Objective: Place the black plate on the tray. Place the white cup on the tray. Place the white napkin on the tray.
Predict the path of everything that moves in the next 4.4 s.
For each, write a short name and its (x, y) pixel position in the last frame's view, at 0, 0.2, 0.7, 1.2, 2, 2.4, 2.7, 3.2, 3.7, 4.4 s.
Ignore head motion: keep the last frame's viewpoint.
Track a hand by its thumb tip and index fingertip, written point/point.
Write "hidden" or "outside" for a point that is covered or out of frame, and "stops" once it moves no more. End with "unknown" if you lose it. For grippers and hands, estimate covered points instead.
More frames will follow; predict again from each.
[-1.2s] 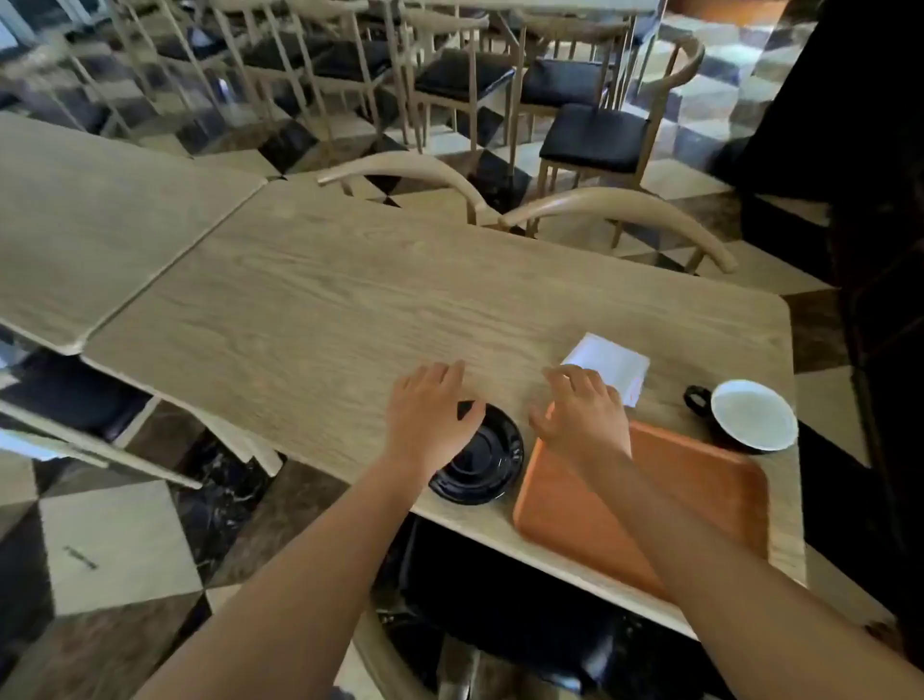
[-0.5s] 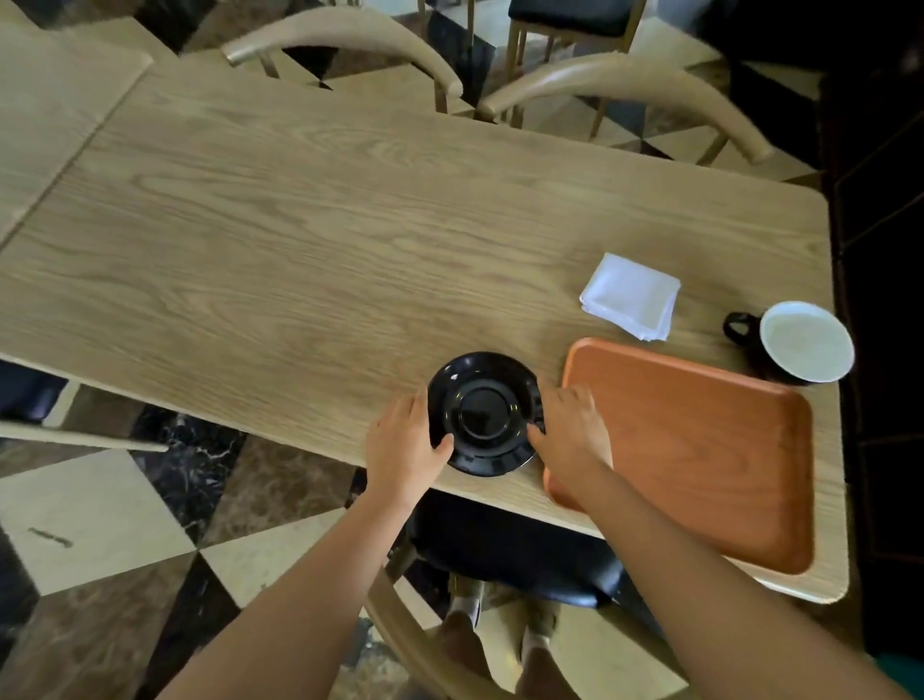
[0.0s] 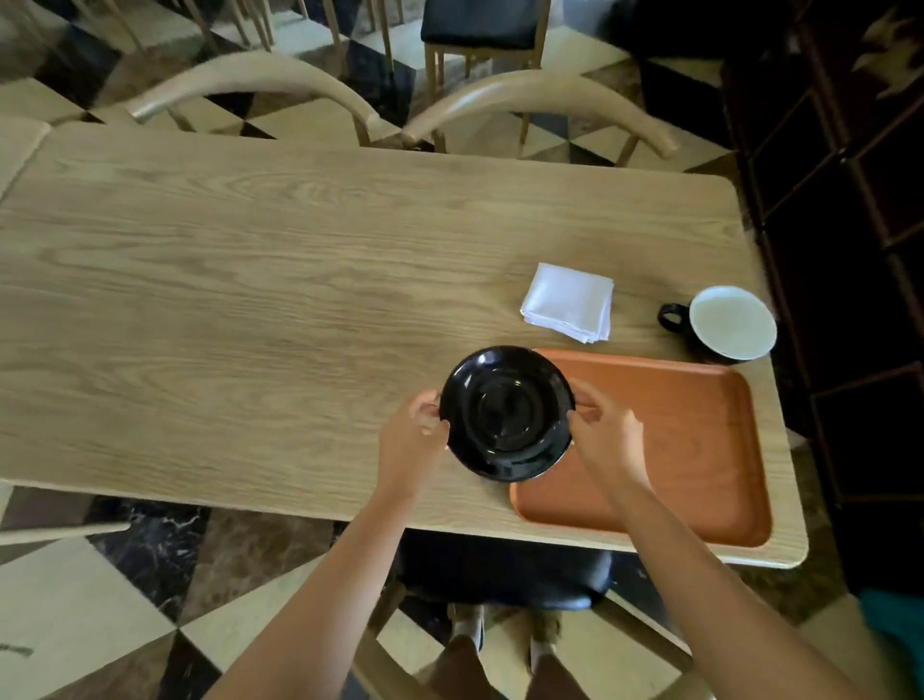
black plate: (507, 413) (561, 405) (577, 408) (575, 406) stops
white cup with black exterior: (729, 326) (729, 326) (729, 326) (729, 326) (720, 325) (725, 324) (726, 382) (722, 385) (725, 385) (735, 383)
left hand: (444, 422)/(447, 392) (496, 411)/(503, 395) (517, 413)/(520, 397) (518, 397)/(514, 389) (686, 364)/(690, 321) (705, 364)/(690, 334) (709, 418)/(685, 393) (710, 420)/(684, 399) (692, 419)/(694, 384) (552, 304)/(553, 273)
right hand: (574, 415)/(559, 382) (625, 410)/(616, 382) (636, 413)/(626, 390) (635, 409)/(625, 391) (727, 386)/(736, 353) (739, 377)/(748, 352) (755, 421)/(748, 402) (750, 426)/(744, 402) (753, 427)/(760, 402) (592, 310)/(600, 286)

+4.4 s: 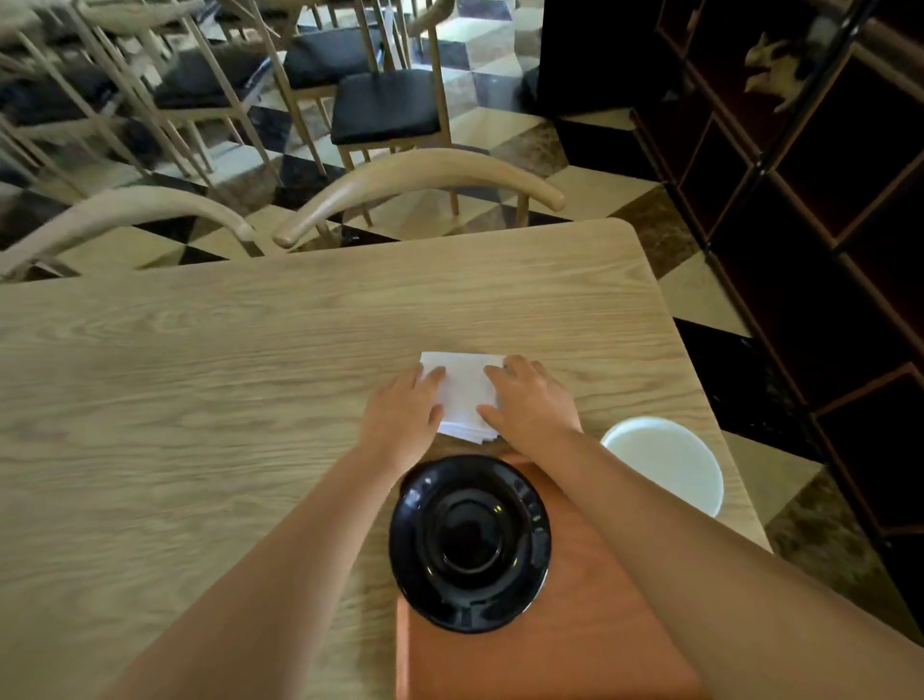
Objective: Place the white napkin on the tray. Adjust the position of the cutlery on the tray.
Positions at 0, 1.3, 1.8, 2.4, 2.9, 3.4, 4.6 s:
black plate: (469, 541) (469, 541) (469, 541) (469, 541) (469, 541) (470, 546) (474, 582)
folded white napkin: (463, 394) (555, 545) (676, 647) (672, 638) (686, 661) stops
left hand: (438, 399)/(436, 361) (485, 580)/(496, 516) (600, 666)/(611, 602) outside/(649, 662) outside/(559, 623) outside/(472, 624) (622, 545)/(608, 492)
right hand: (481, 400)/(490, 367) (622, 551)/(611, 506) (731, 642)/(712, 599) (712, 687)/(694, 623) (637, 660)/(612, 598) (545, 656)/(533, 602) (690, 542)/(687, 485)

